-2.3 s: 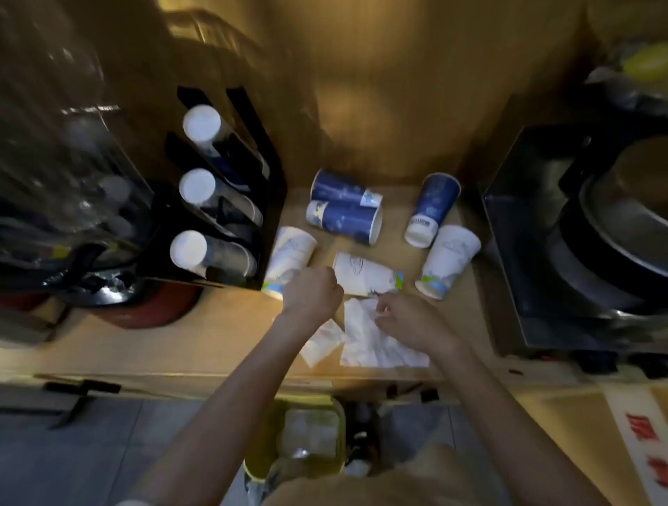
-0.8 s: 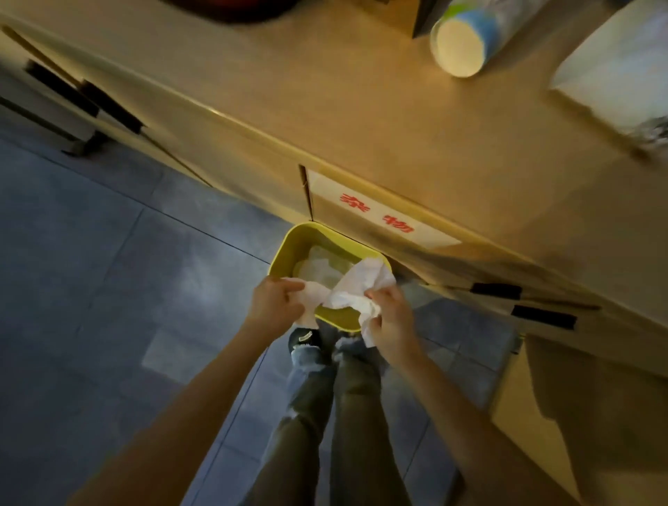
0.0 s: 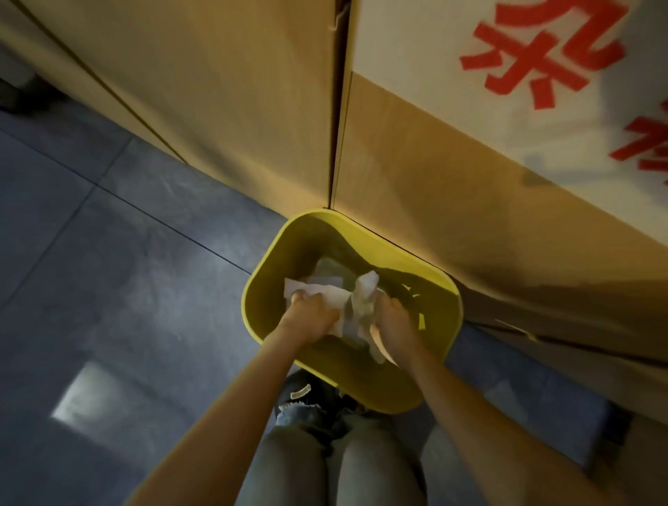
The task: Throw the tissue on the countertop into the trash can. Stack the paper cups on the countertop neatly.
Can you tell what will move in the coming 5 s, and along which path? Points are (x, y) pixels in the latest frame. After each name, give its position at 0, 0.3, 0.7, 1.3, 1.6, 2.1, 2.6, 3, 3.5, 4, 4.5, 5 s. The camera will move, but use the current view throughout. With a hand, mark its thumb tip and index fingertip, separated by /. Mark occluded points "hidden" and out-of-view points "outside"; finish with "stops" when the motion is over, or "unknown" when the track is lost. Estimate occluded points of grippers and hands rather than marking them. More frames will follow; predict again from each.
small white tissue: (322, 298) (337, 297) (337, 297) (337, 297) hidden hidden hidden hidden hidden hidden hidden hidden
left hand: (324, 310)/(320, 297) (331, 311)/(322, 307) (423, 134)/(339, 207) unknown
right hand: (378, 319)/(378, 297) (389, 303)/(386, 292) (586, 215)/(545, 235) unknown

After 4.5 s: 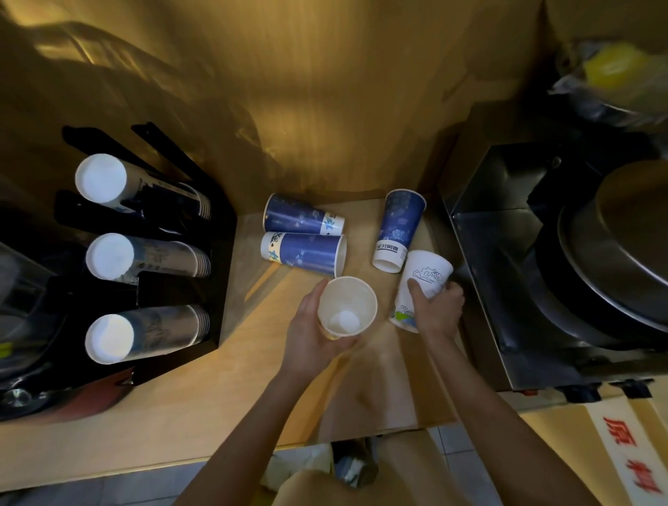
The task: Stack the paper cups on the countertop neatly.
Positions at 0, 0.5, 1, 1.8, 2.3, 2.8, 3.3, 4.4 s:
white printed paper cup: (348, 307) (345, 306) (334, 326) (359, 301) (435, 292) (424, 287) stops
white printed paper cup: (345, 319) (344, 317) (334, 331) (359, 306) (433, 297) (418, 291) stops
white printed paper cup: (421, 288) (399, 244) (333, 275) (360, 295) (436, 286) (426, 285) stops
blue paper cup: (302, 218) (302, 218) (302, 218) (302, 218) (302, 218) (302, 218) (294, 211) (328, 196)
left hand: (362, 338)/(328, 279) (364, 337)/(330, 281) (362, 339)/(332, 287) (378, 328)/(342, 266) (445, 317)/(417, 254) (364, 290)/(374, 237) (304, 265)/(310, 216) (316, 284)/(284, 244)
right hand: (409, 283)/(443, 287) (383, 253)/(434, 211) (329, 309)/(364, 229) (360, 311)/(377, 277) (451, 288)/(453, 270) (414, 226)/(423, 234) (311, 211)/(309, 180) (324, 214)/(334, 186)

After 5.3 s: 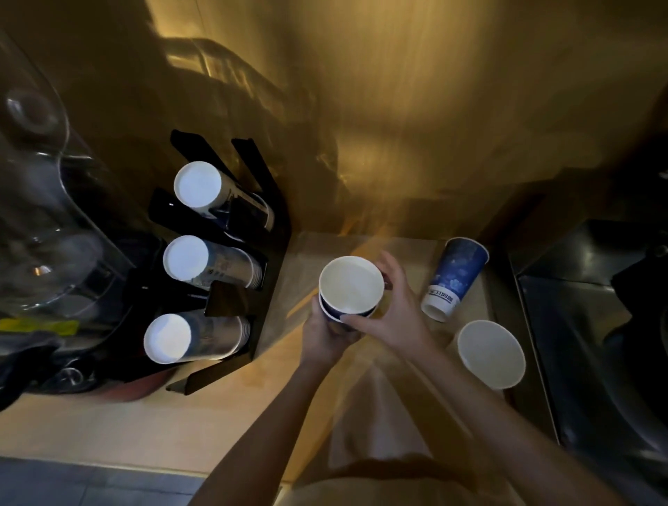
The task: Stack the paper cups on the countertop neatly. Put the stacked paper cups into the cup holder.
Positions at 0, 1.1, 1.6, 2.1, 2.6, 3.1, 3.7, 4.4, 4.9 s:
blue paper cup: (342, 313) (340, 312) (339, 310) (344, 315) (345, 307) (346, 292) (274, 217) (136, 111) (167, 120)
blue paper cup: (351, 288) (341, 303) (341, 301) (344, 310) (345, 300) (348, 284) (281, 251) (155, 137) (184, 144)
blue paper cup: (454, 278) (451, 276) (433, 223) (353, 268) (348, 291) (351, 278) (283, 266) (164, 148) (190, 154)
left hand: (362, 333)/(328, 288) (359, 337)/(327, 298) (359, 336)/(328, 299) (364, 334)/(330, 291) (367, 333)/(333, 292) (344, 321)/(330, 269) (226, 236)/(234, 163) (108, 77)/outside (146, 86)/(85, 18)
right hand: (341, 318)/(376, 252) (439, 258)/(471, 269) (430, 224)/(423, 223) (352, 311)/(370, 251) (343, 317)/(368, 252) (387, 263)/(374, 278) (281, 267)/(271, 245) (147, 190)/(182, 112) (175, 185)/(197, 115)

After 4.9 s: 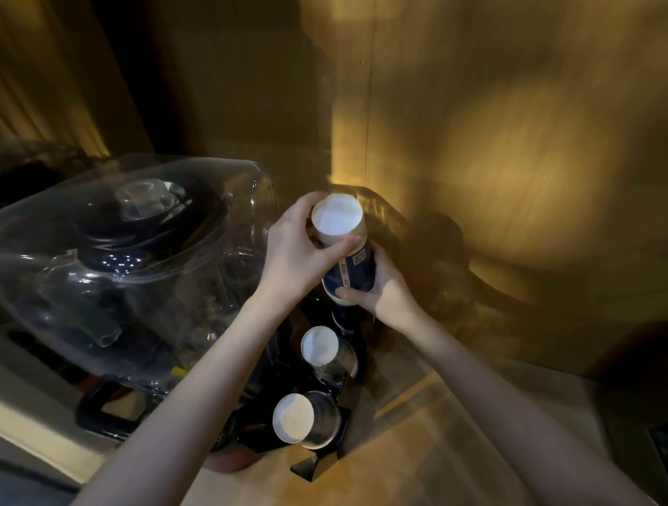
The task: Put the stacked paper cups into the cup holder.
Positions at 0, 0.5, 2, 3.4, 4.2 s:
white printed paper cup: hidden hidden outside (288, 406) (275, 426)
white printed paper cup: hidden hidden outside (303, 385) (282, 416)
white printed paper cup: outside outside outside (281, 415) (277, 429)
blue paper cup: (343, 245) (343, 281) (347, 287) stops
blue paper cup: (347, 261) (344, 286) (349, 291) stops
blue paper cup: (348, 267) (344, 288) (351, 294) stops
left hand: (357, 234)/(328, 193) (361, 292)/(334, 263) outside (283, 464)/(266, 366) (288, 437)/(276, 376)
right hand: (333, 289)/(355, 240) (348, 302)/(354, 260) outside (267, 449)/(300, 376) (284, 440)/(302, 385)

